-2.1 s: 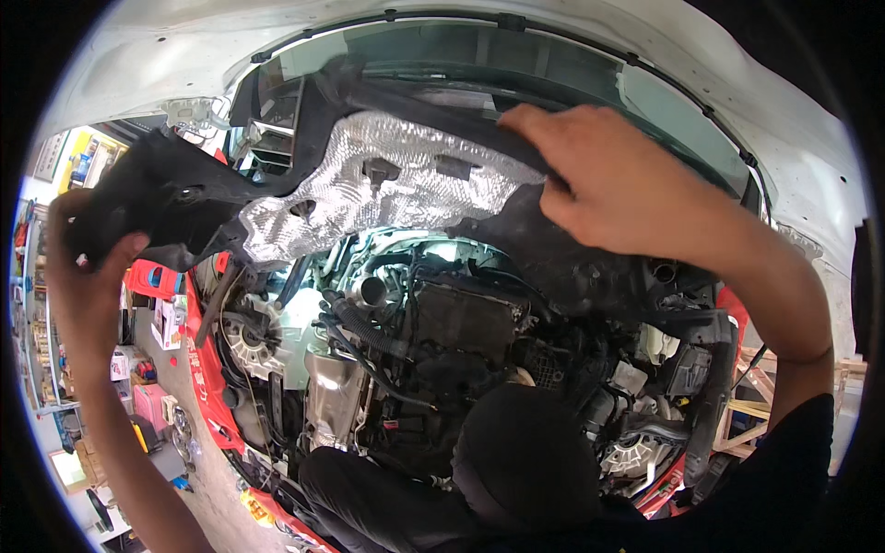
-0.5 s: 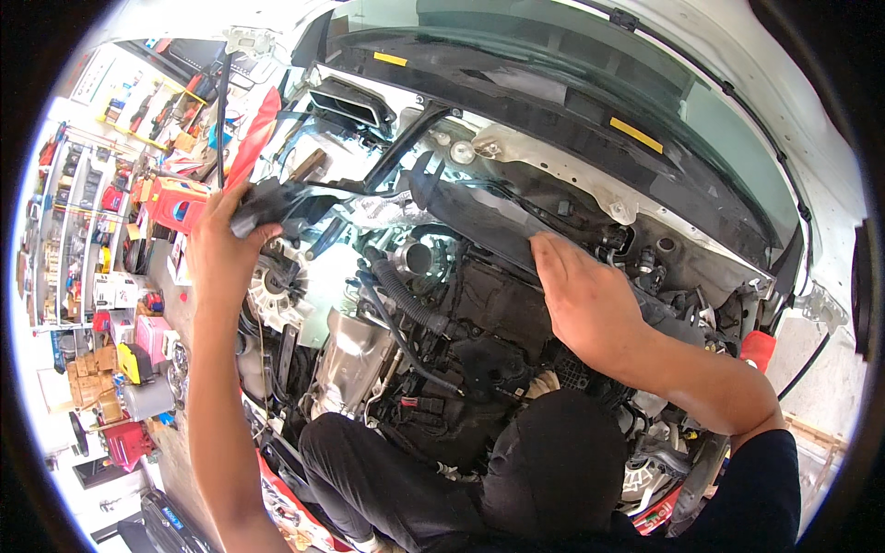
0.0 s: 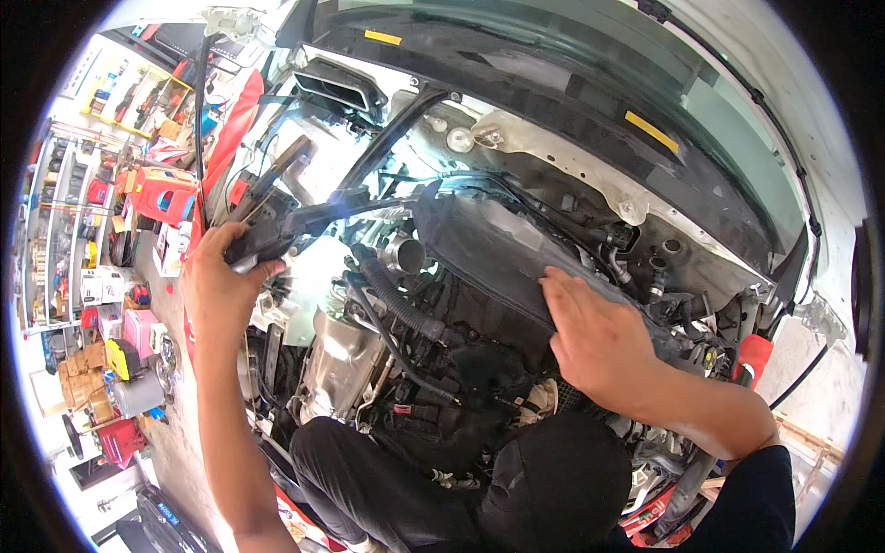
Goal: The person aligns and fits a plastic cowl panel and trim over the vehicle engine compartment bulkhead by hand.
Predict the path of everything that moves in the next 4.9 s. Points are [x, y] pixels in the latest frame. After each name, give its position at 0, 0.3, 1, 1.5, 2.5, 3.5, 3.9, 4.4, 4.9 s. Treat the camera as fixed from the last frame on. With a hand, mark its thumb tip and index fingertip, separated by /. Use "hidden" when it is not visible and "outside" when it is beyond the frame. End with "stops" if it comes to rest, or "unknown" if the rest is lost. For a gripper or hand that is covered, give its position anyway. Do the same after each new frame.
black plastic cowl panel with foil heat shield: [491, 253] [488, 259] [476, 177] [491, 164] [462, 199] [580, 247] [592, 220] [536, 246] [539, 232]
left hand: [271, 263]/[241, 227] [267, 278]/[244, 249] [300, 173]/[266, 139] [310, 160]/[285, 125] [296, 202]/[273, 158] [411, 227]/[470, 195] [439, 179]/[486, 173] [381, 182]/[405, 116] [305, 221]/[283, 204]
right hand: [558, 321]/[547, 277] [517, 325]/[506, 283] [554, 217]/[536, 178] [539, 172]/[513, 150] [486, 231]/[479, 199] [693, 348]/[669, 294] [703, 298]/[671, 256] [687, 313]/[675, 265] [678, 324]/[672, 273]

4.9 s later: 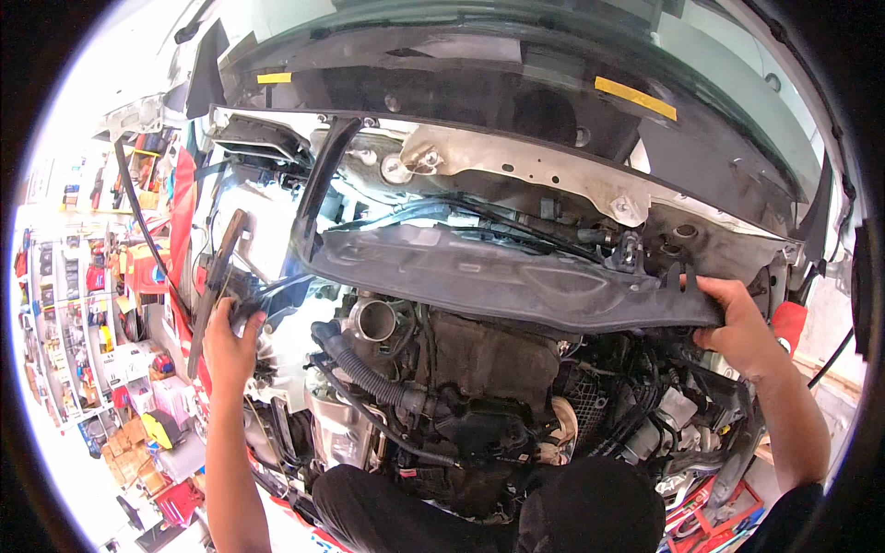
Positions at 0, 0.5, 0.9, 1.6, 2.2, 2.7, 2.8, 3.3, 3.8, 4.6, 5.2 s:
black plastic cowl panel with foil heat shield: [505, 281] [513, 273] [503, 229] [489, 216] [456, 199] [463, 192] [459, 188] [459, 197] [437, 204] [481, 300] [464, 311]
left hand: [258, 314]/[233, 301] [250, 311]/[224, 297] [232, 265]/[203, 244] [225, 254]/[197, 223] [214, 254]/[179, 223] [222, 231]/[189, 205] [223, 230]/[191, 202] [229, 230]/[196, 203] [234, 244]/[202, 218] [268, 327]/[249, 308] [278, 316]/[257, 315]
right hand: [699, 344]/[687, 282] [704, 352]/[694, 285] [738, 333]/[743, 283] [455, 273]/[456, 263] [453, 271]/[455, 264] [447, 253]/[451, 250] [446, 257]/[447, 256] [458, 257]/[465, 244] [436, 264]/[447, 250] [405, 309]/[393, 278] [707, 429]/[745, 383]

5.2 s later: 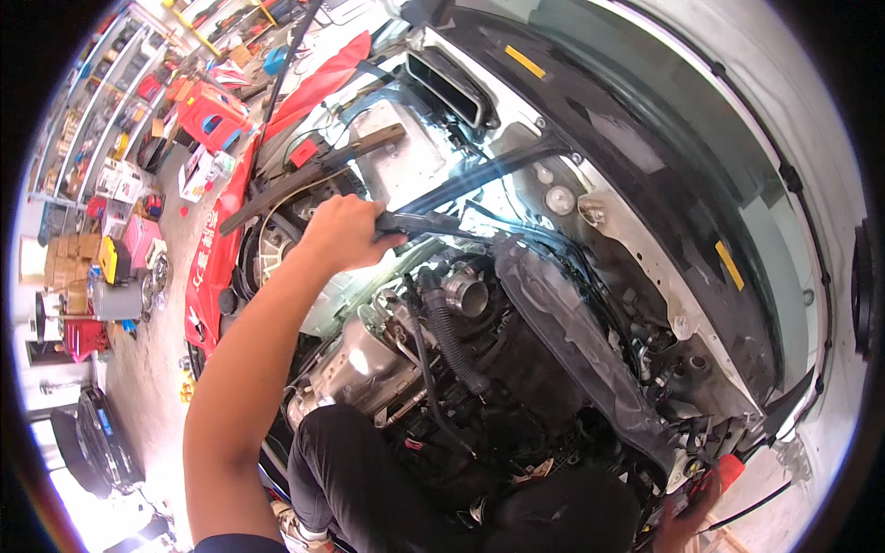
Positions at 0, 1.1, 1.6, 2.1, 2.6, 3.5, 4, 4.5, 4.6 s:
black plastic cowl panel with foil heat shield: [567, 332] [572, 329] [550, 312] [539, 319] [549, 337] [595, 318] [609, 320] [619, 317] [606, 333]
left hand: [400, 240]/[372, 225] [392, 246]/[364, 234] [374, 258]/[352, 253] [351, 267]/[340, 256] [460, 332]/[521, 286] [464, 267]/[523, 260] [530, 293]/[557, 270] [529, 288]/[560, 271] [520, 299]/[555, 280]
right hand: [667, 499]/[704, 475] [674, 454]/[697, 421] [675, 426]/[696, 387] [666, 425]/[681, 381] [639, 445]/[659, 388] [684, 393]/[684, 356] [683, 390]/[678, 348] [689, 390]/[687, 348] [678, 400]/[676, 361]

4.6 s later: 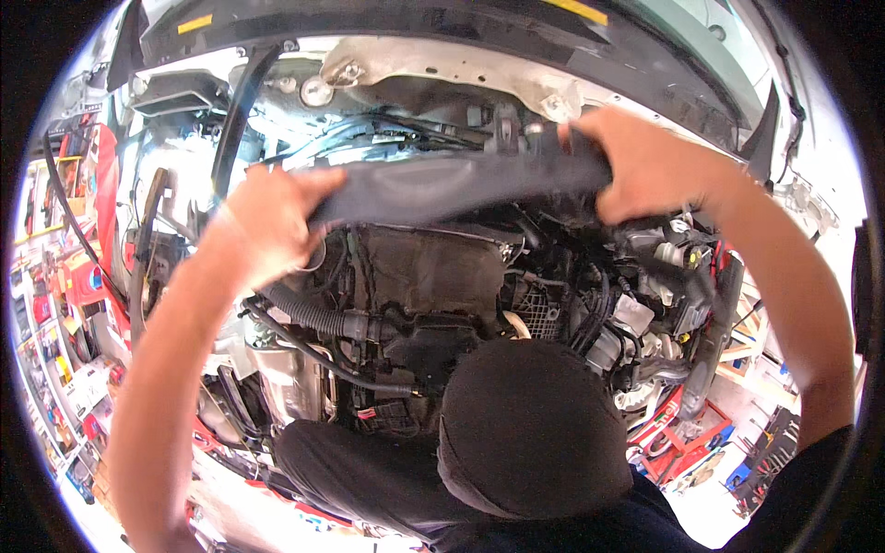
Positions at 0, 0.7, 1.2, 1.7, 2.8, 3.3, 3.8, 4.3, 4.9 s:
black plastic cowl panel with foil heat shield: [429, 187] [420, 225] [441, 220] [440, 214] [487, 159] [478, 150] [474, 180] [471, 140] [456, 143]
left hand: [311, 229]/[334, 177] [297, 279]/[339, 204] [360, 282]/[411, 202] [358, 272]/[411, 208] [391, 198]/[449, 155] [358, 166]/[392, 132] [356, 193]/[401, 150] [350, 158]/[378, 122] [337, 171]/[350, 118]
right hand: [604, 207]/[569, 154] [661, 165]/[622, 145] [540, 154]/[509, 183] [549, 227]/[529, 225] [687, 254]/[681, 233] [675, 254]/[678, 242] [662, 283]/[660, 272] [664, 262]/[665, 254] [656, 278]/[654, 262]

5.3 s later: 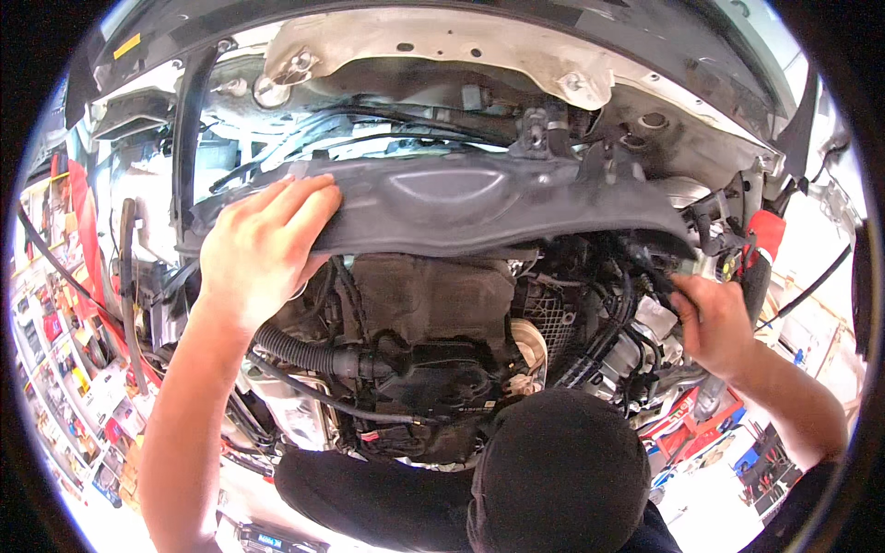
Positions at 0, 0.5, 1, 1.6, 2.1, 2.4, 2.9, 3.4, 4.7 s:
black plastic cowl panel with foil heat shield: [449, 200] [444, 229] [437, 216] [453, 176] [476, 205] [462, 191] [449, 195] [462, 173] [454, 183]
left hand: [317, 245]/[328, 192] [307, 301]/[364, 200] [294, 280]/[359, 185] [347, 227]/[384, 153] [388, 257]/[458, 189] [416, 240]/[463, 181] [416, 260]/[456, 190] [422, 215]/[456, 163] [202, 246]/[172, 197]
right hand: [686, 297]/[681, 282] [677, 323]/[677, 304] [684, 315]/[684, 299] [690, 262]/[688, 255] [672, 304]/[671, 296] [677, 285]/[675, 273] [682, 290]/[680, 277] [683, 267]/[682, 262] [700, 273]/[705, 268]

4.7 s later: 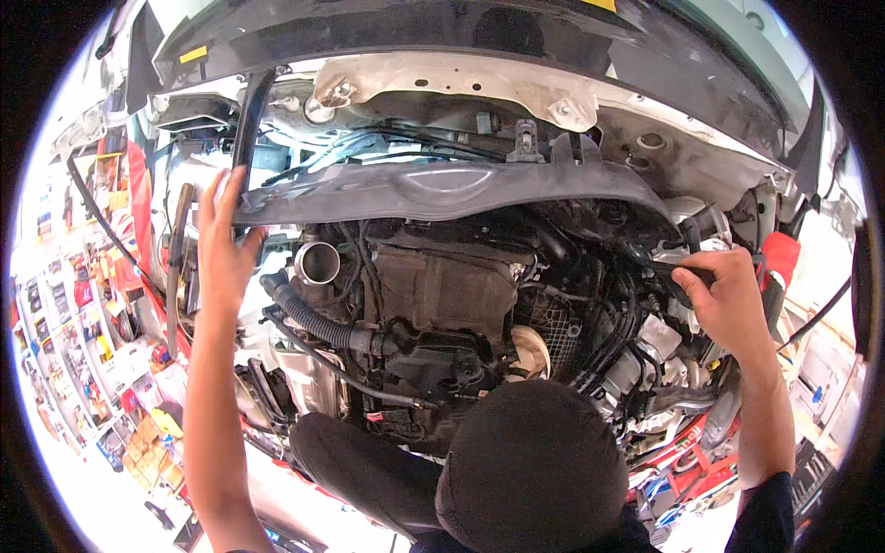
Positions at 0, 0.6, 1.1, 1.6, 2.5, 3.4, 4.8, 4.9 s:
black plastic cowl panel with foil heat shield: [449, 189] [458, 169] [476, 174] [482, 180] [443, 224] [497, 225] [485, 182] [481, 190]
left hand: [249, 229]/[230, 184] [210, 292]/[188, 269] [186, 283]/[172, 257] [174, 276]/[157, 250] [186, 302]/[155, 270] [435, 296]/[496, 230] [362, 196]/[408, 151] [361, 192]/[389, 163]
right hand: [679, 276]/[686, 272] [683, 262]/[687, 256] [670, 275]/[672, 269] [671, 276]/[671, 273] [622, 333]/[627, 323] [649, 321]/[659, 303] [691, 286]/[692, 276] [693, 291]/[694, 279]

